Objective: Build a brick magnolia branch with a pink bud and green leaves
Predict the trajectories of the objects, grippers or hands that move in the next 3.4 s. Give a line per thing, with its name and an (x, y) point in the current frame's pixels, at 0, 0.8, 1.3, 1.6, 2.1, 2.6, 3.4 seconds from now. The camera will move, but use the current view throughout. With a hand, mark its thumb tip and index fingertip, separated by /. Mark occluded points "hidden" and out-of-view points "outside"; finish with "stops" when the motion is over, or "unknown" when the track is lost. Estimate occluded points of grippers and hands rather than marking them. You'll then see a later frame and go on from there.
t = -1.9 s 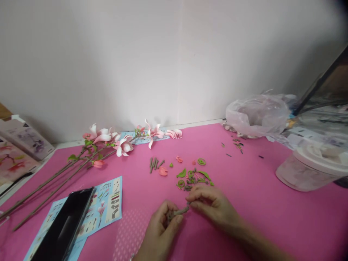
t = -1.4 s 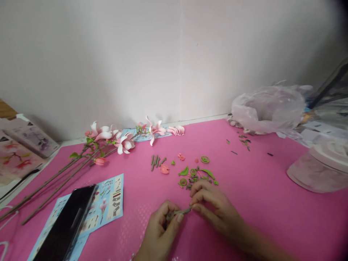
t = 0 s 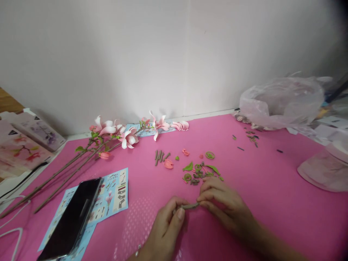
left hand: (185, 207)/(192, 214) (187, 207)/(188, 223) (188, 209)/(187, 225) (187, 206)/(187, 225) (188, 210)/(188, 233) (189, 211)/(185, 232) (188, 211)/(190, 231)
right hand: (204, 199)/(200, 207) (203, 196)/(202, 204) (202, 199)/(202, 207) (202, 195)/(199, 200) (206, 191)/(206, 199) (205, 194)/(207, 203) (205, 195)/(206, 198)

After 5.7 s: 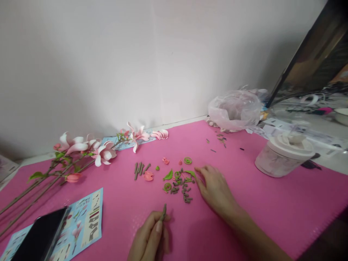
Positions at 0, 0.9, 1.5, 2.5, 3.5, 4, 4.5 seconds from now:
right hand: (197, 177)/(194, 173) (179, 197)/(173, 189) (194, 184)/(189, 187) (190, 192)/(188, 193) (189, 188)/(186, 191) (194, 182)/(190, 183) (197, 182)/(188, 181)

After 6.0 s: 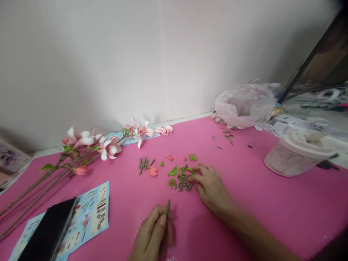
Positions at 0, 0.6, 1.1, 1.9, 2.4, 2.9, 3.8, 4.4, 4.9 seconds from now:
left hand: (168, 212)/(171, 229) (167, 213)/(171, 229) (169, 212)/(172, 235) (168, 213)/(172, 227) (166, 213)/(171, 226) (166, 212)/(172, 233) (168, 212)/(173, 230) (170, 212)/(176, 224) (169, 211)/(174, 218)
right hand: (201, 183)/(189, 184) (203, 179)/(195, 182) (206, 176)/(195, 175) (200, 173)/(193, 168) (204, 176)/(194, 173) (193, 179)/(186, 179) (192, 181)/(190, 184) (192, 181)/(190, 185) (193, 179)/(190, 182)

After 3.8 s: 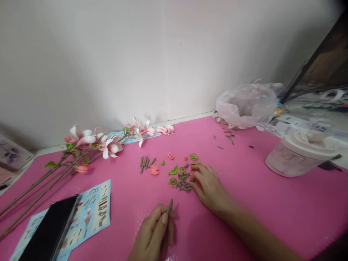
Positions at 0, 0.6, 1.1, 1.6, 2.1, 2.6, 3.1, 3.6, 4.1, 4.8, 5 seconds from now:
left hand: (169, 210)/(175, 229) (172, 211)/(178, 223) (170, 210)/(176, 216) (171, 210)/(174, 221) (170, 209)/(174, 221) (170, 209)/(173, 223) (170, 210)/(174, 220) (170, 209)/(173, 228) (171, 209)/(174, 221) stops
right hand: (193, 180)/(192, 183) (193, 180)/(191, 184) (194, 178)/(192, 182) (197, 178)/(190, 179) (191, 188)/(192, 191) (192, 187)/(190, 186) (191, 188)/(188, 187) (199, 186)/(194, 188) (194, 186)/(184, 183) (190, 186)/(181, 180) (188, 183)/(182, 182)

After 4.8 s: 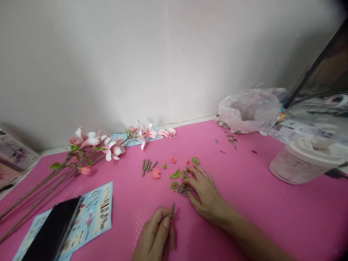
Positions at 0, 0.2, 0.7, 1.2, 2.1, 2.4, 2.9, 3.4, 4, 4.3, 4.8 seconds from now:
grey-brown brick branch stem: (171, 212) (171, 212) (171, 213) (171, 213) (171, 211) (171, 212) (171, 213) (171, 212) (171, 213) (175, 217) (185, 230)
small grey-brown connector piece: hidden hidden hidden hidden hidden hidden hidden hidden (195, 175) (201, 172) (217, 181)
left hand: (173, 214)/(175, 231) (172, 214)/(175, 229) (173, 214)/(175, 230) (173, 214)/(176, 226) (172, 214)/(175, 227) (171, 214)/(175, 226) (171, 215)/(176, 227) (170, 216)/(175, 229) (172, 216)/(175, 232) (176, 221)/(178, 235) (183, 235)/(186, 241)
right hand: (192, 190)/(183, 184) (190, 188)/(184, 186) (195, 180)/(192, 183) (197, 183)/(195, 185) (196, 183)/(193, 184) (196, 181)/(194, 183) (195, 182)/(192, 183) (197, 178)/(196, 183) (199, 176)/(193, 174) (206, 172)/(200, 174) (222, 183)/(211, 180)

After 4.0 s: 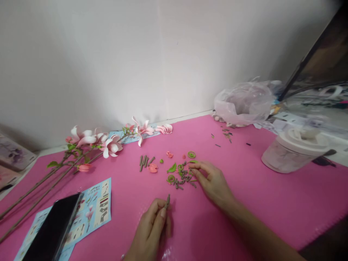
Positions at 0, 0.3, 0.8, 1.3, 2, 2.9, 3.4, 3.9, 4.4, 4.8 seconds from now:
grey-brown brick branch stem: (167, 204) (171, 207) (181, 219) (188, 228) outside hidden hidden hidden hidden hidden
small grey-brown connector piece: (190, 168) (196, 165) (210, 172) (245, 250) hidden hidden hidden hidden hidden hidden
left hand: (168, 206)/(170, 221) (171, 210)/(174, 223) (178, 222)/(181, 228) (186, 233)/(188, 236) unknown
right hand: (194, 168)/(188, 167) (200, 164)/(194, 166) (214, 173)/(204, 171) (253, 243)/(243, 248) unknown

